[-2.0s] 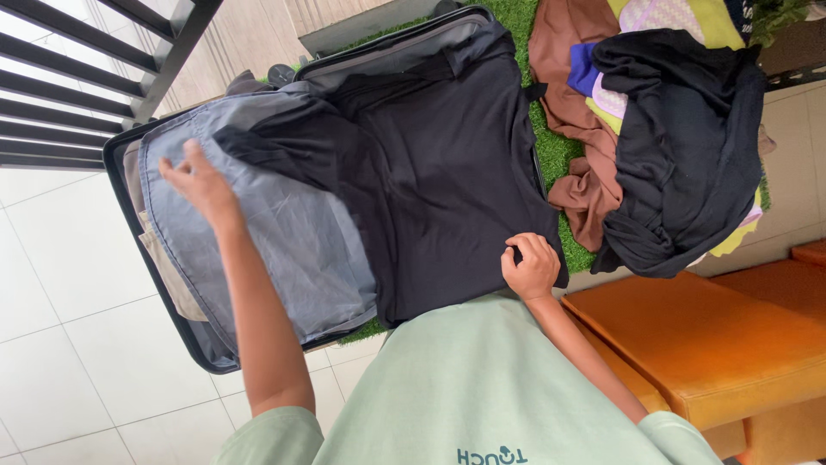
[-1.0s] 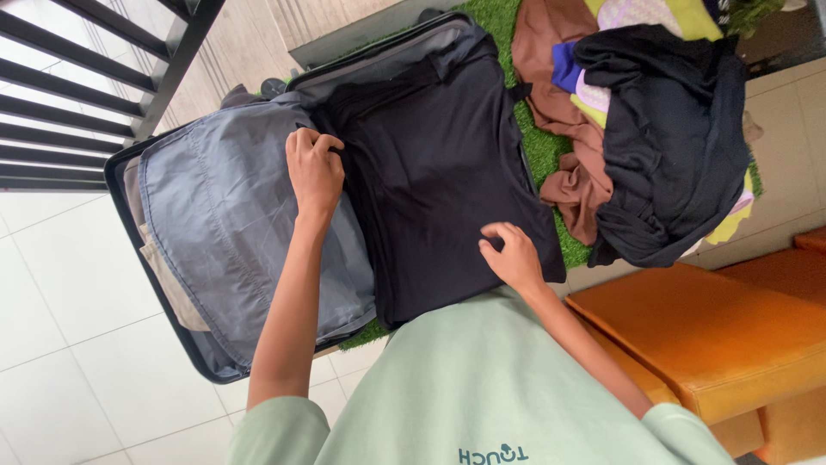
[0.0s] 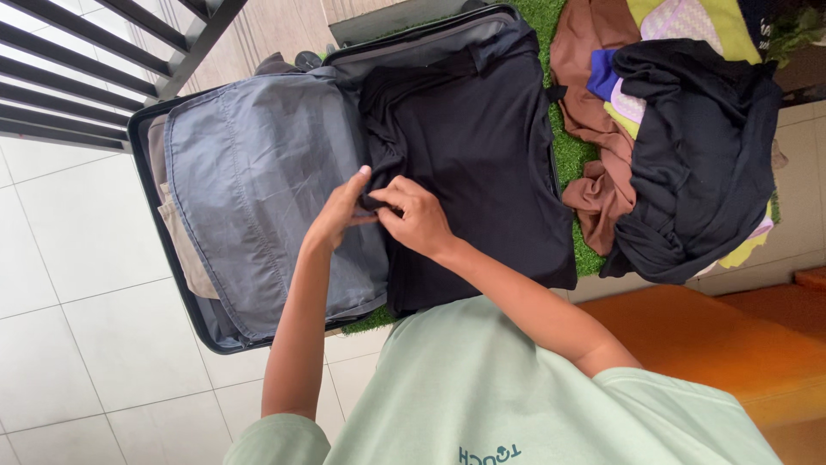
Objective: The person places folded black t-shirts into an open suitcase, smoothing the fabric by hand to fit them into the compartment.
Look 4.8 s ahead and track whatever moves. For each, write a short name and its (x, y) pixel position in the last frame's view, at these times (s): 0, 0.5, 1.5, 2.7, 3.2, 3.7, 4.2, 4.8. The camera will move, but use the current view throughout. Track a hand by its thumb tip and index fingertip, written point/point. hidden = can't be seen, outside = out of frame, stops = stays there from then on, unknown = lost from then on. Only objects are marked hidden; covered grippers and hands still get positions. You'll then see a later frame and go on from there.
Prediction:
black long-sleeved t-shirt: (467, 178) (455, 180) (456, 180) (452, 177) (458, 187) (456, 191) (451, 185) (449, 150)
left hand: (363, 171)/(371, 180) (239, 118)/(235, 118) (320, 128)/(313, 115) (387, 271)/(385, 240) (379, 313)/(373, 291) (385, 243)/(371, 230) (378, 110)/(352, 93) (401, 91)/(391, 66)
right hand: (382, 206)/(373, 192) (398, 228)/(391, 218) (541, 110)/(516, 123) (556, 222)/(561, 223) (578, 257)/(580, 260) (559, 205)/(564, 194) (474, 90)/(468, 109) (463, 63)/(456, 55)

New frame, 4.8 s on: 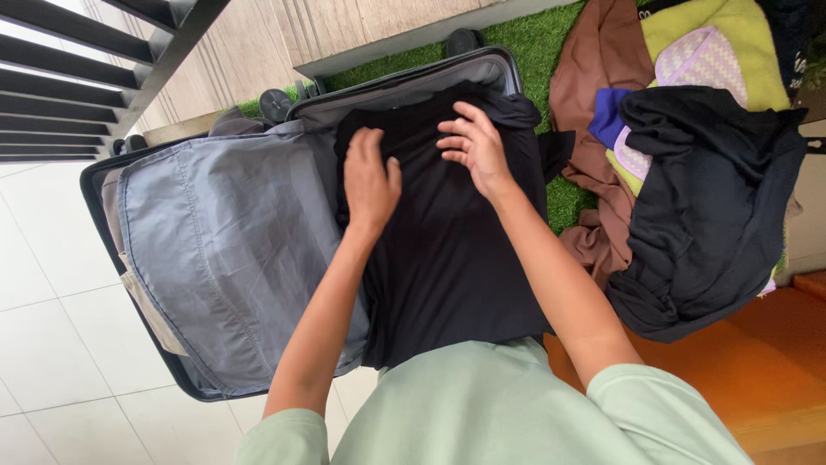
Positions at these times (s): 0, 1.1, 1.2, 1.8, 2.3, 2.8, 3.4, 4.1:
black long-sleeved t-shirt: (445, 226) (447, 236) (451, 236) (463, 247) (457, 247) (458, 236) (444, 232) (440, 234)
left hand: (392, 159)/(381, 135) (472, 215)/(469, 190) (481, 215)/(478, 191) (510, 179)/(504, 172) (556, 151)/(554, 141) (479, 157)/(474, 147) (558, 174)/(529, 166) (514, 189)/(514, 179)
right hand: (463, 121)/(455, 106) (539, 175)/(551, 186) (544, 172)/(551, 185) (657, 137)/(663, 144) (549, 192)/(556, 178) (535, 206)/(545, 192) (531, 212)/(536, 210) (516, 237)/(522, 234)

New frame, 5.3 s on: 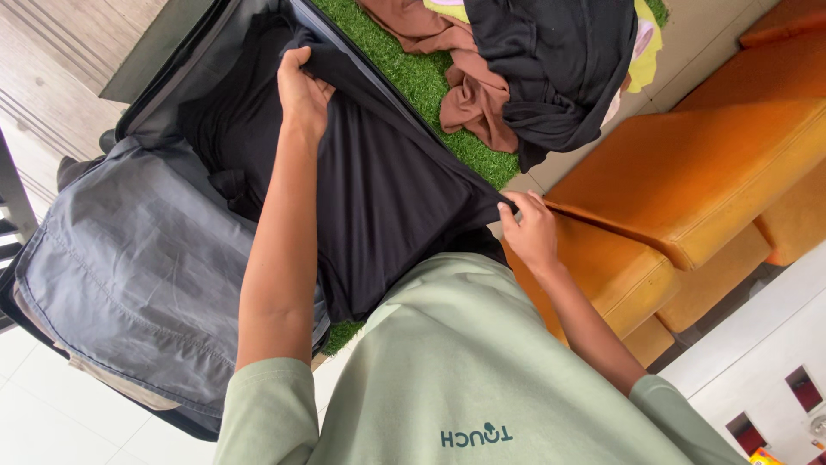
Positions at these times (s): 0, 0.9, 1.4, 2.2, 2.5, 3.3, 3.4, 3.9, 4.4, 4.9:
black long-sleeved t-shirt: (355, 174) (330, 175) (326, 173) (325, 167) (328, 178) (332, 170) (336, 170) (312, 192) (309, 185) (302, 182)
left hand: (305, 48)/(322, 48) (265, 63)/(271, 64) (292, 77)/(254, 58) (286, 30)/(254, 17) (328, 123)/(306, 110) (359, 286)/(325, 278) (359, 286)/(327, 277) (293, 216)/(218, 223) (165, 246)/(157, 236) (112, 279)/(112, 270)
right hand: (498, 205)/(502, 197) (450, 249)/(450, 239) (461, 229)/(469, 203) (468, 228)/(472, 225) (477, 219)/(479, 206) (241, 184)/(252, 156) (241, 183)/(249, 168) (238, 145)/(241, 147) (220, 179)/(222, 182) (237, 195)/(237, 192)

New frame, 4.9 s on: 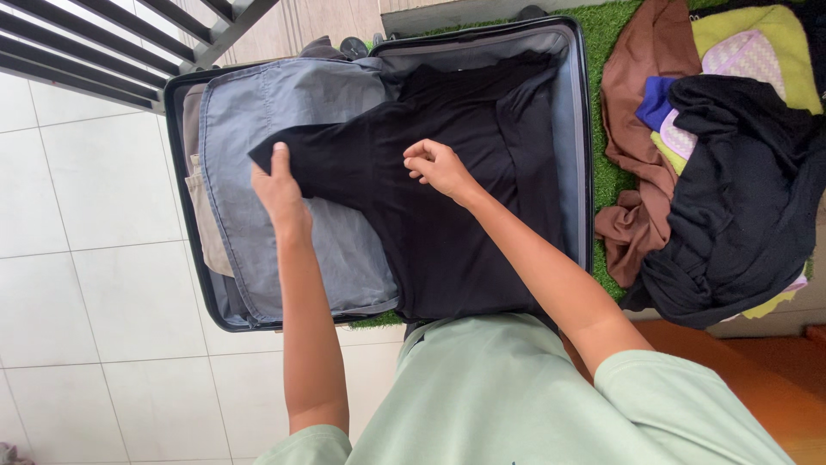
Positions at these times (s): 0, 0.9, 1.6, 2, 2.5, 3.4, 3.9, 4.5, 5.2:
black long-sleeved t-shirt: (462, 191) (478, 187) (481, 185) (477, 182) (478, 180) (463, 185) (467, 208) (471, 199) (471, 186)
left hand: (281, 142)/(282, 135) (392, 201)/(385, 188) (417, 214)/(420, 197) (471, 238)/(474, 210) (415, 331)/(390, 314) (403, 305)/(382, 283) (414, 328)/(402, 333) (442, 333)/(429, 319) (411, 312)/(408, 308)
right hand: (409, 160)/(405, 156) (407, 163)/(402, 166) (408, 147)/(399, 147) (470, 145)/(477, 136) (466, 244)/(461, 241) (445, 296)/(439, 289) (449, 292)/(443, 284) (447, 297)/(450, 270) (452, 294)/(452, 279)

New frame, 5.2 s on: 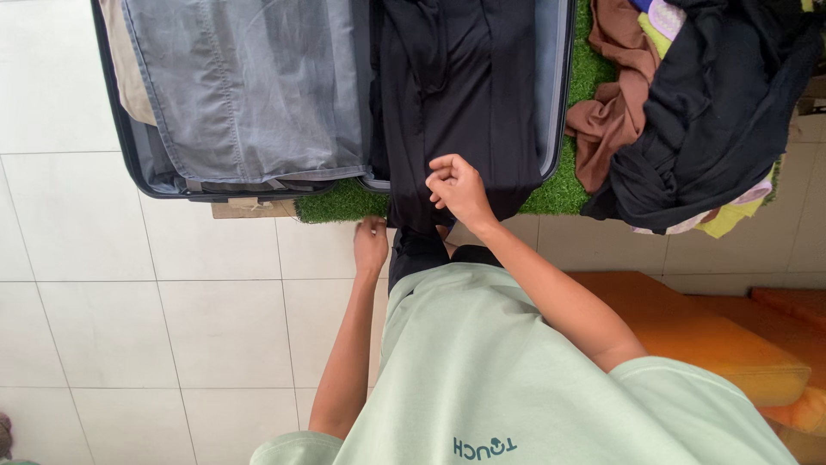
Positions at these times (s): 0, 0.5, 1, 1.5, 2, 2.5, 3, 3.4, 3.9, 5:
black long-sleeved t-shirt: (460, 80) (460, 83) (462, 83) (474, 77) (476, 106) (469, 85) (477, 79) (479, 76) (484, 80) (476, 90)
left hand: (384, 219)/(381, 218) (400, 215)/(396, 215) (378, 218)/(375, 218) (386, 131)/(390, 131) (417, 7)/(400, 26) outside outside outside outside (394, 206)/(401, 209)
right hand: (429, 182)/(431, 169) (416, 215)/(426, 209) (422, 227)/(417, 222) (466, 196)/(458, 191) (479, 161)/(483, 149) (473, 161)/(473, 156) (456, 137)/(463, 129) (435, 101)/(469, 78) (445, 64)/(443, 70) (583, 184)/(583, 177)

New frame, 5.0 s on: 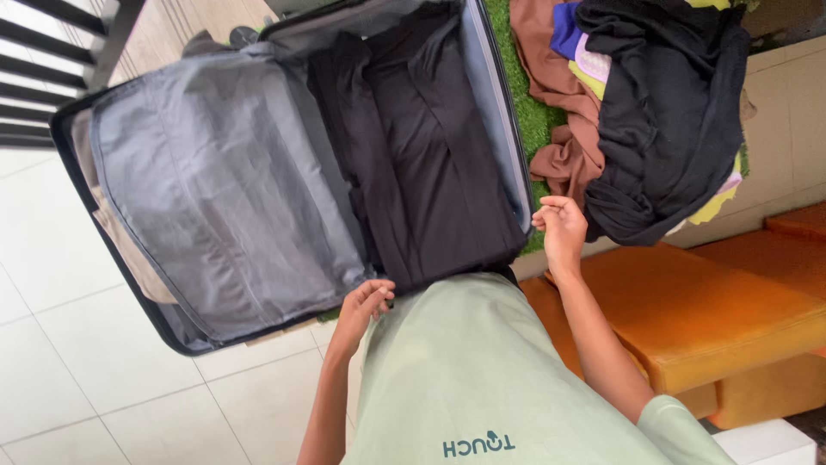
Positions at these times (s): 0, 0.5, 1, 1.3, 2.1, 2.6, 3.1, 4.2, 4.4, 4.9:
black long-sleeved t-shirt: (419, 152) (415, 146) (416, 150) (412, 146) (424, 164) (413, 132) stops
left hand: (383, 288)/(391, 285) (410, 308)/(396, 290) (419, 312)/(409, 296) (425, 321)/(423, 311) (405, 287)/(417, 275) (380, 203)/(399, 199) (401, 217)/(401, 184) (417, 203)/(418, 164) (422, 184)/(414, 165) (393, 165)/(373, 143)
right hand: (543, 207)/(541, 199) (516, 256)/(511, 233) (496, 272)/(492, 269) (493, 275)/(490, 272) (512, 237)/(502, 241) (481, 160)/(472, 168) (451, 180)/(451, 185) (442, 166)/(444, 161) (446, 153)/(451, 148) (451, 153)/(455, 122)

